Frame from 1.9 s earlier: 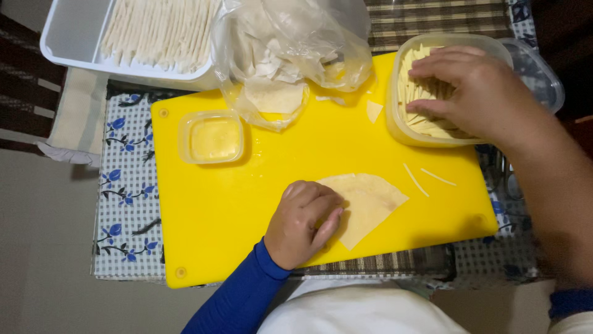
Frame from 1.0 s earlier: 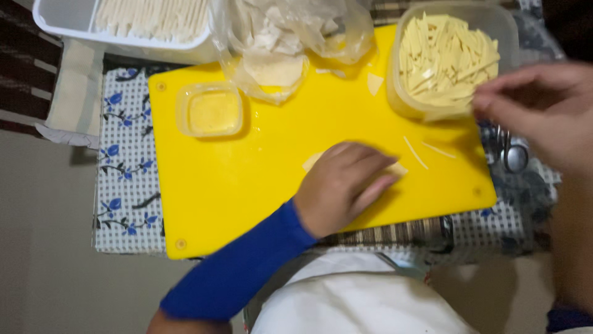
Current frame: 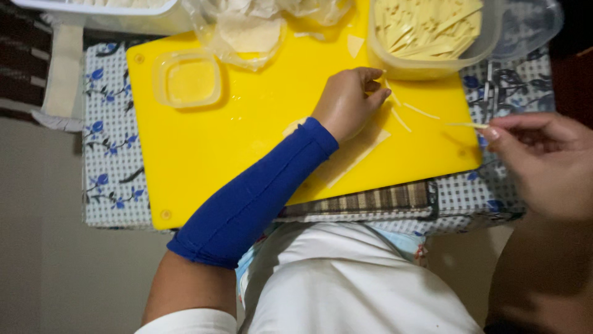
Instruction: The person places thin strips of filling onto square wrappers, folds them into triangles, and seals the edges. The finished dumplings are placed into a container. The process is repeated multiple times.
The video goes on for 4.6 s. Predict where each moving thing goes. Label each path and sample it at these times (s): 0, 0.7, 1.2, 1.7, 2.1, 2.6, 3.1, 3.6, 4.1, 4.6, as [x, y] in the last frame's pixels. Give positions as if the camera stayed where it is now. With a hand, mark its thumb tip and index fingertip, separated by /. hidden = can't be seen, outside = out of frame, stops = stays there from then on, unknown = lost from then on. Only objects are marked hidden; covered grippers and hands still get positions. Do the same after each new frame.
fan-shaped pastry wrapper: [345, 153] [345, 153] [311, 139] stops
thin cheese strip: [471, 125] [335, 170] [332, 172] [333, 171] hidden hidden hidden hidden hidden hidden
left hand: [383, 92]/[376, 74] [315, 186]/[314, 174] [322, 186]/[322, 176] [327, 186]/[326, 176] [322, 184]/[330, 171] [321, 190]/[329, 175] [326, 183]/[327, 174] [331, 179]/[325, 176] [329, 180]/[326, 173] [325, 184]/[333, 155]
right hand: [490, 126]/[497, 121] [354, 175]/[357, 167] [342, 186]/[341, 170] [343, 180]/[341, 167] [344, 178]/[344, 169] [347, 177]/[352, 172] [348, 180]/[355, 171] [342, 181]/[340, 168] [345, 179]/[343, 170] [346, 178]/[344, 169]

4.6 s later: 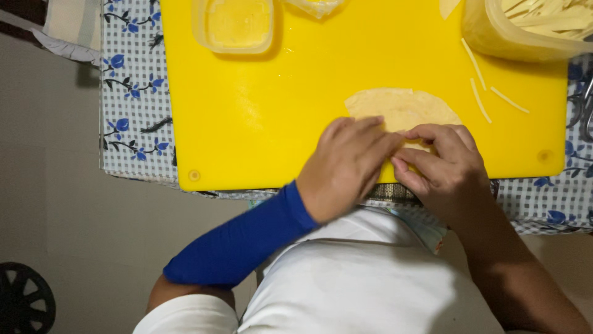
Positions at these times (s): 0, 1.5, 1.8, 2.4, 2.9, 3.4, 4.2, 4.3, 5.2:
fan-shaped pastry wrapper: [403, 116] [419, 116] [424, 119] [420, 112] [412, 111] [368, 136] [379, 132] [384, 144] [378, 133]
left hand: [377, 166]/[397, 135] [418, 202]/[412, 137] [429, 208]/[420, 127] [447, 191]/[443, 99] [424, 187]/[436, 97] [364, 200]/[360, 149] [385, 201]/[378, 130] [386, 203]/[380, 131] [384, 201]/[375, 137]
right hand: [399, 162]/[401, 152] [427, 164]/[433, 145] [454, 158]/[458, 147] [446, 147]/[448, 140] [423, 143]/[428, 130] [370, 165]/[372, 153] [368, 114]/[366, 81] [324, 97]/[315, 60] [380, 167]/[363, 110]

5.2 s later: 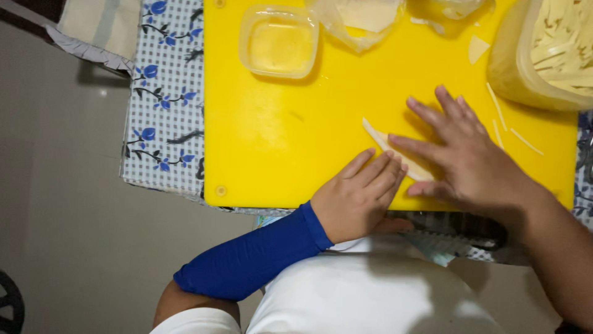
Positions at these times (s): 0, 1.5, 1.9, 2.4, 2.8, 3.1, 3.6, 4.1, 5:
fan-shaped pastry wrapper: [403, 160] [411, 153] [413, 148] [429, 138] [432, 128] [437, 127] [441, 116] [457, 122] [416, 55]
left hand: [406, 226]/[402, 164] [412, 219]/[412, 153] [422, 225]/[423, 141] [445, 208]/[453, 118] [464, 189]/[471, 97] [477, 183]/[479, 89] [482, 168]/[482, 72] [452, 176]/[503, 65] [384, 67]/[381, 67]
right hand: [404, 193]/[392, 137] [465, 200]/[465, 126] [499, 198]/[505, 141] [508, 198]/[508, 141] [514, 197]/[505, 144] [520, 195]/[510, 145] [492, 162]/[506, 143] [459, 140]/[467, 125] [478, 150]/[503, 130]

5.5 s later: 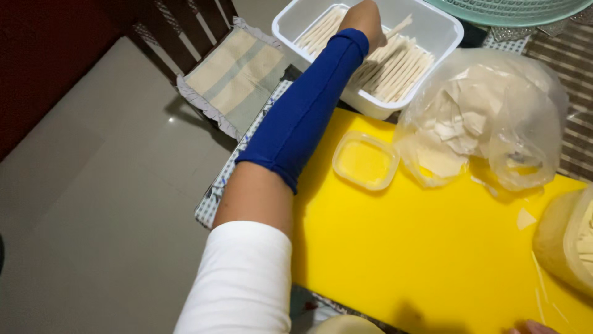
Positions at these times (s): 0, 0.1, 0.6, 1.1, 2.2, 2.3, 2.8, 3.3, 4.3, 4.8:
fan-shaped pastry wrapper: [389, 34] [382, 38] [369, 56] [367, 57] hidden hidden hidden hidden hidden hidden
fan-shaped pastry wrapper with a small hole: hidden hidden hidden hidden hidden hidden [458, 118] [467, 180] [470, 292] [454, 282]
left hand: [383, 38]/[374, 24] [373, 41]/[366, 30] [368, 42]/[365, 35] [371, 39]/[370, 34] [460, 132]/[468, 121] [466, 135]/[479, 125] [466, 107]/[462, 98] [519, 135]/[502, 134] [433, 302]/[460, 284] [423, 276]/[444, 260]
right hand: [494, 325]/[503, 316] [494, 323]/[505, 315] [497, 329]/[510, 321] [503, 332]/[518, 325] [501, 333]/[519, 331] outside outside outside outside [533, 313]/[548, 310]

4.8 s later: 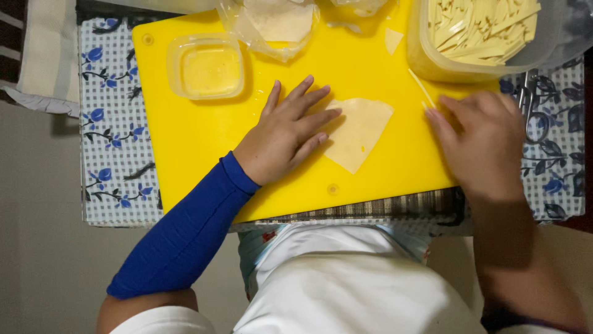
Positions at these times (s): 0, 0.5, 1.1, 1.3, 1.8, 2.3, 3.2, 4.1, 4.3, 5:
fan-shaped pastry wrapper with a small hole: [352, 132] [352, 132] [352, 132] [352, 132] [352, 132] [343, 126] [344, 129] [343, 127] stops
thin cheese strip: [423, 88] [414, 82] [365, 155] [348, 163] [351, 161] [352, 161] hidden hidden hidden hidden
left hand: [322, 141]/[336, 113] [317, 135]/[325, 114] [317, 129]/[324, 110] [317, 130]/[322, 116] [341, 168]/[338, 162] [342, 175]/[343, 163] [340, 177]/[345, 166] [342, 171]/[343, 163] [342, 170]/[343, 163] [344, 163]/[342, 158]
right hand: [433, 115]/[445, 104] [414, 94]/[429, 85] [368, 156]/[372, 153] [352, 171]/[353, 161] [371, 176]/[365, 165] [360, 172]/[357, 155] [363, 165]/[367, 155] [357, 167]/[356, 156] [358, 166]/[358, 154] [357, 164]/[358, 151]

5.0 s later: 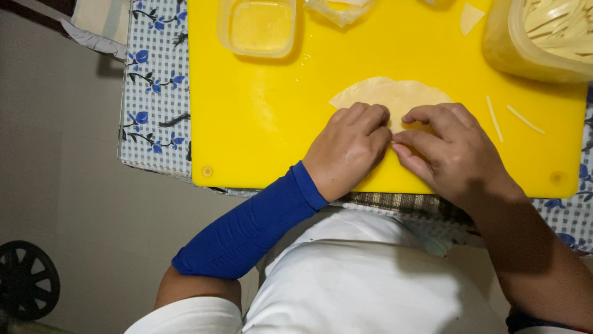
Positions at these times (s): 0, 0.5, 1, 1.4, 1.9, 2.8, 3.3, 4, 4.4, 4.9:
fan-shaped pastry wrapper with a small hole: [392, 103] [392, 103] [389, 105] [392, 104] [395, 99] [390, 122] [383, 130] [381, 131] [373, 134] [383, 133]
left hand: [384, 147]/[383, 141] [397, 184]/[397, 137] [409, 188]/[397, 134] [426, 197]/[397, 123] [434, 184]/[402, 98] [414, 203]/[403, 112] [394, 203]/[386, 142] [400, 215]/[395, 135] [401, 213]/[391, 141] [399, 205]/[385, 146]
right hand: [398, 150]/[403, 136] [403, 147]/[405, 135] [418, 145]/[419, 124] [449, 143]/[457, 116] [428, 131]/[428, 114] [399, 160]/[403, 153] [397, 161]/[400, 151] [394, 142]/[400, 103] [265, 97]/[259, 35] [382, 151]/[370, 94]

